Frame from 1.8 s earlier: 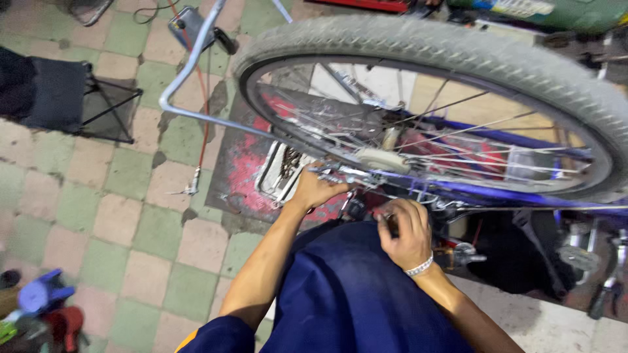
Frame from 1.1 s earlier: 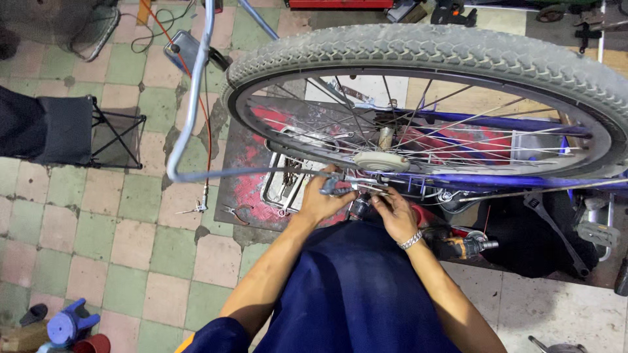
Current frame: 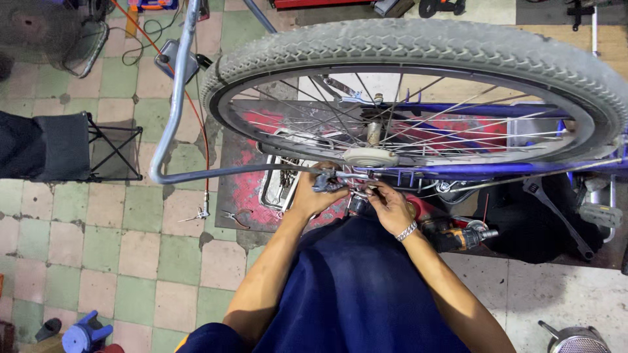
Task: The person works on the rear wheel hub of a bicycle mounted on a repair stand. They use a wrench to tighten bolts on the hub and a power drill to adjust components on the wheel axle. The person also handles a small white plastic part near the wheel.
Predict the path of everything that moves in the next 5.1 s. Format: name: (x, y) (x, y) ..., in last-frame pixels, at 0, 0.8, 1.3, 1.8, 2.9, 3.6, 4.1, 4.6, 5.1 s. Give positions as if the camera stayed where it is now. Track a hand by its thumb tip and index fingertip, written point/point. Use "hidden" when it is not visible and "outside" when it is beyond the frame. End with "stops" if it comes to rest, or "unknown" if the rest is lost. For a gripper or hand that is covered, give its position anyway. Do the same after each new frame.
silver U-shaped bicycle kickstand: (180, 83) (181, 70) (182, 73) (174, 81) (166, 72) (164, 66) (164, 61) (166, 41) (273, 67)
left hand: (348, 192)/(335, 168) (352, 188)/(341, 168) (353, 190)/(342, 168) (349, 194)/(340, 168) (355, 180)/(326, 160) (349, 184)/(331, 163) (350, 183)/(332, 163) (350, 183)/(333, 165) (362, 183)/(356, 164)
right hand: (369, 195)/(365, 187) (368, 185)/(368, 183) (369, 185)/(407, 175) (365, 182)/(395, 162) (357, 185)/(392, 165) (352, 185)/(395, 164) (354, 181)/(395, 163) (355, 181)/(392, 162) (354, 183)/(385, 164)

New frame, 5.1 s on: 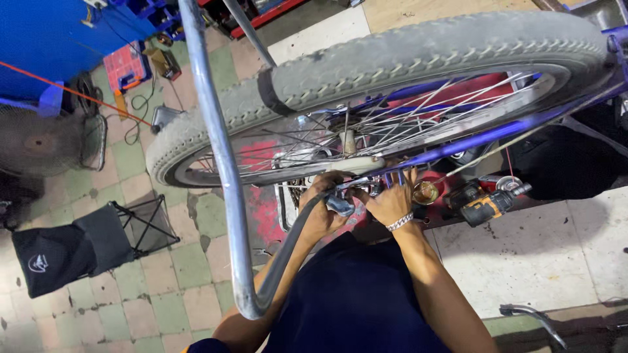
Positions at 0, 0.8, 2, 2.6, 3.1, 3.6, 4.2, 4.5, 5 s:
silver U-shaped bicycle kickstand: (214, 127) (236, 112) (111, 160) (177, 242) (134, 164) (187, 140) (69, 184) (63, 178) (74, 185)
left hand: (351, 198)/(335, 184) (355, 193)/(335, 170) (359, 195)/(331, 175) (350, 204)/(331, 176) (351, 204)/(332, 167) (352, 196)/(322, 167) (342, 210)/(325, 204) (330, 221)/(321, 215) (334, 225)/(321, 219)
right hand: (351, 192)/(375, 161) (352, 188)/(379, 161) (360, 191)/(367, 163) (356, 187)/(376, 162) (360, 186)/(378, 161) (362, 195)/(383, 171) (368, 197)/(366, 182) (378, 202)/(379, 185) (386, 212)/(392, 193)

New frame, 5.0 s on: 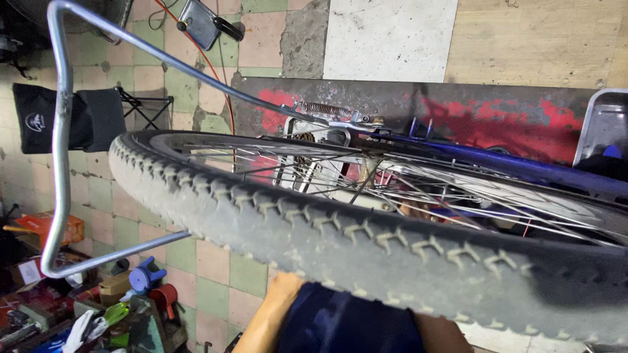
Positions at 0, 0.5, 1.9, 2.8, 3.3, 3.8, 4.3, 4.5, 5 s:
silver U-shaped bicycle kickstand: (62, 127) (85, 131) (82, 152) (90, 167) (99, 152) (45, 150) (103, 117) (142, 97) (288, 112)
left hand: (326, 243)/(315, 231) (335, 240)/(312, 229) (375, 219)/(351, 197) (361, 253)/(345, 223) (323, 266)/(299, 234) (326, 268)/(299, 241) (338, 274)/(324, 252) (345, 275)/(326, 251) (331, 269)/(315, 239)
right hand: (383, 243)/(397, 229) (379, 219)/(393, 206) (375, 227)/(397, 209) (379, 227)/(394, 209) (365, 224)/(383, 219) (369, 227)/(406, 208) (362, 231)/(397, 208) (364, 229)/(396, 203) (368, 230)/(407, 209)

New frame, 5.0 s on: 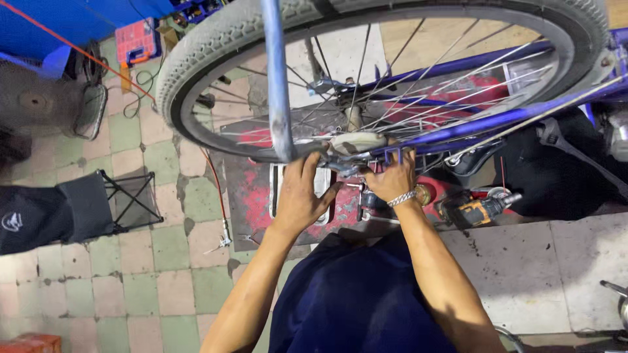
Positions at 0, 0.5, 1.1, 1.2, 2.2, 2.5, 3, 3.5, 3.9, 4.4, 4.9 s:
silver U-shaped bicycle kickstand: (276, 64) (224, 66) (218, 54) (209, 56) (199, 33) (179, 86) (208, 94) (119, 189) stops
left hand: (339, 186)/(319, 151) (356, 166)/(328, 142) (360, 159)/(332, 132) (361, 159)/(333, 132) (363, 157)/(336, 133) (361, 155)/(333, 134) (340, 178)/(318, 135) (289, 224)/(281, 220) (304, 199)/(298, 193) (301, 189)/(300, 183) (325, 213)/(316, 206)
right hand: (362, 170)/(388, 137) (365, 168)/(385, 136) (366, 169)/(378, 138) (367, 171)/(381, 137) (363, 169)/(371, 140) (364, 171)/(373, 148) (350, 170)/(372, 144) (355, 155)/(380, 124) (344, 171)/(366, 137) (346, 175)/(368, 145) (333, 178)/(364, 142)

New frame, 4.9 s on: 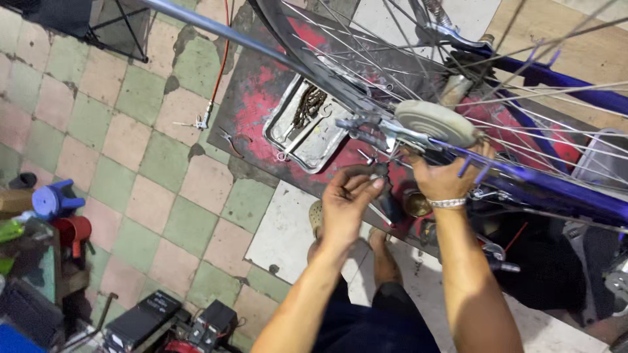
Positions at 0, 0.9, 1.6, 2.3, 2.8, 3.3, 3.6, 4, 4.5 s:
small metal axle nut: (375, 178) (416, 152) (404, 154) (405, 154) (400, 159) (408, 162) (413, 161) (412, 160) (406, 155)
left hand: (379, 184)/(371, 169) (410, 163)/(409, 157) (402, 158)/(418, 168) (409, 156)/(419, 165) (400, 161)/(419, 176) (421, 165)/(419, 170) (425, 167)/(416, 164) (407, 155)/(425, 170) (399, 152)/(416, 171)
right hand: (403, 148)/(475, 131) (411, 156)/(461, 139) (413, 163)/(456, 144) (412, 160)/(455, 143) (411, 158)/(461, 144) (424, 151)/(463, 142) (425, 146)/(464, 143) (440, 146)/(460, 137) (435, 147)/(454, 139)

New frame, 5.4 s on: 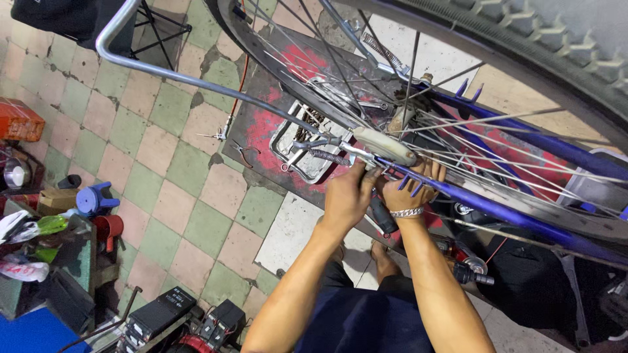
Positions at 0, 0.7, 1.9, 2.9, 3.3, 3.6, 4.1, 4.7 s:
silver U-shaped bicycle kickstand: (120, 18) (120, 18) outside (144, 59) (114, 50) (85, 15) stops
left hand: (369, 169)/(369, 179) (377, 179)/(368, 174) (333, 157)/(338, 132) (299, 164)/(308, 138) (274, 168)/(290, 143) (269, 171)/(263, 167) (284, 164)/(282, 157) (251, 187)/(254, 186)
right hand: (395, 161)/(419, 152) (379, 161)/(415, 151) (381, 182)/(426, 168) (283, 225)/(296, 227) (263, 233)/(277, 237) (254, 235)/(270, 239) (228, 235)/(238, 239) (260, 198)/(259, 202)

